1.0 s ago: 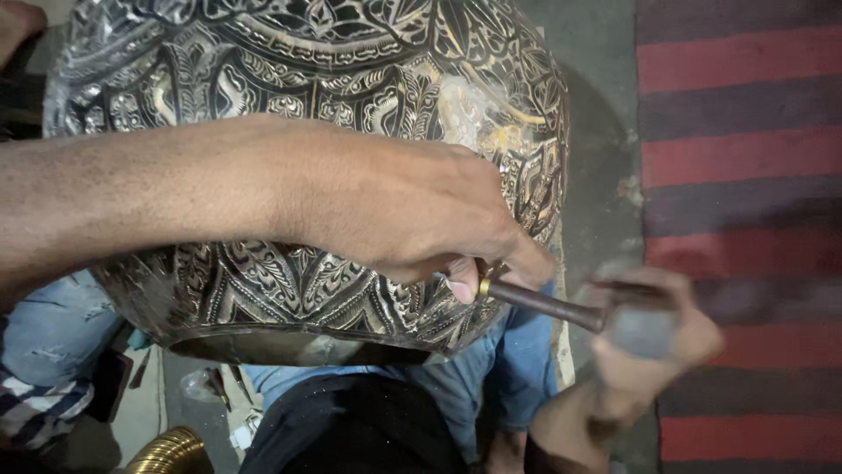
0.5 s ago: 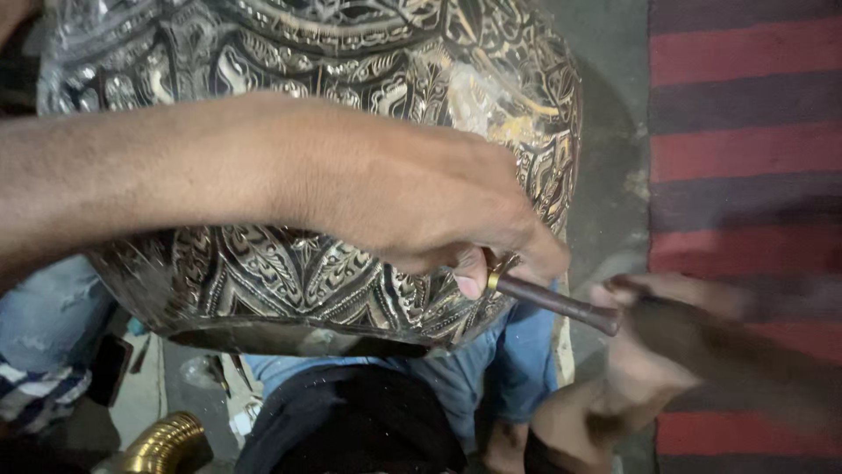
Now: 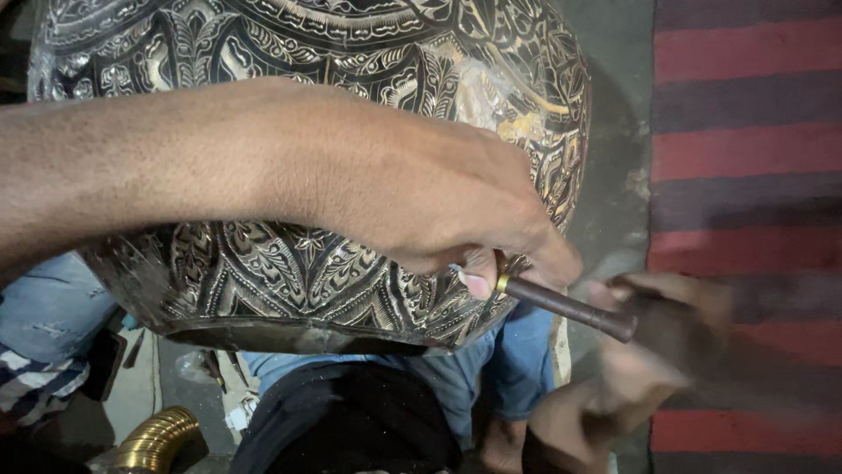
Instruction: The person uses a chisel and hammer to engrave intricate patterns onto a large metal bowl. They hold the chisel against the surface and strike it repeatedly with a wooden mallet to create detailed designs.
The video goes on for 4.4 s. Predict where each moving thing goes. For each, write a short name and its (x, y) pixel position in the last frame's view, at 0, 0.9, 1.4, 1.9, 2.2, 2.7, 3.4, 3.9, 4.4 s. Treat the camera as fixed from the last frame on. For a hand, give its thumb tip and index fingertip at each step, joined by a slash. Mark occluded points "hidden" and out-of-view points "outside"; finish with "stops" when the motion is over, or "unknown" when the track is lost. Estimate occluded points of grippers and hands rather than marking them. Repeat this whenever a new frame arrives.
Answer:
chisel with dark handle and brass collar: (553, 302) (553, 258) (555, 257) (550, 261) (550, 260) (549, 257) (548, 262) stops
flat wooden mallet stick: (717, 355) (635, 305) (740, 315) (737, 307) (752, 343) (750, 348) (727, 318) (712, 301) (740, 309)
left hand: (485, 278)/(506, 301) (449, 234)/(451, 237) (477, 237)/(463, 250) (470, 226)/(562, 247) (474, 238)/(571, 256) (468, 230)/(560, 253) (488, 261)/(552, 264) (492, 262)/(524, 260) (470, 226)/(561, 262)
right hand: (610, 280)/(674, 281) (554, 267)/(583, 266) (605, 278)/(639, 277) (601, 285)/(640, 284) (607, 298)/(641, 279) (614, 287)/(647, 276) (607, 288)/(636, 295) (620, 291)/(664, 283) (603, 277)/(645, 266)

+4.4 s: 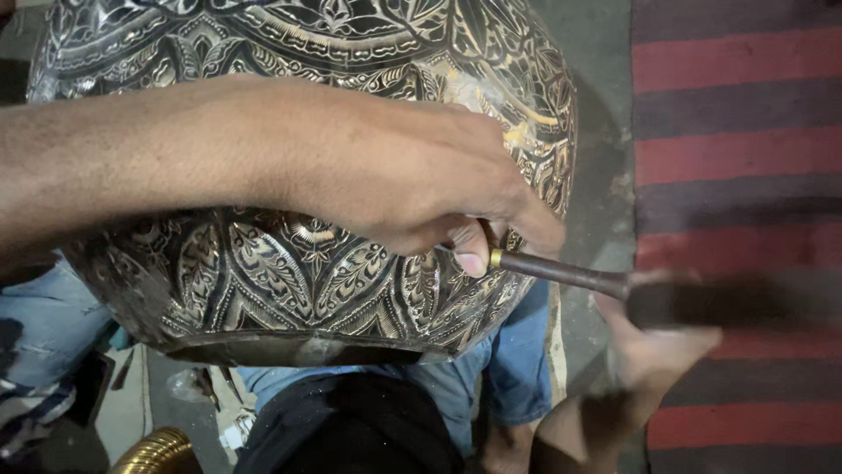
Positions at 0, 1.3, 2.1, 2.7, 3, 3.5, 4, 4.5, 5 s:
chisel with dark handle and brass collar: (542, 269) (533, 266) (429, 198) (476, 188) (482, 195) (493, 203) (492, 212) (490, 206) (479, 212)
flat wooden mallet stick: (726, 303) (733, 331) (573, 265) (753, 158) (739, 129) (824, 171) (597, 140) outside outside
left hand: (466, 233)/(556, 265) (471, 265)/(518, 269) (403, 248)/(410, 205) (430, 234)/(463, 172) (419, 240)/(470, 183) (429, 246)/(475, 201) (448, 245)/(475, 207) (424, 255)/(471, 198) (420, 256)/(464, 206)
right hand: (595, 278)/(634, 265) (617, 263)/(635, 271) (508, 270)/(541, 255) (679, 226)/(821, 171) (709, 207)/outside (693, 210)/outside (699, 220)/outside (719, 195)/outside (734, 194)/outside

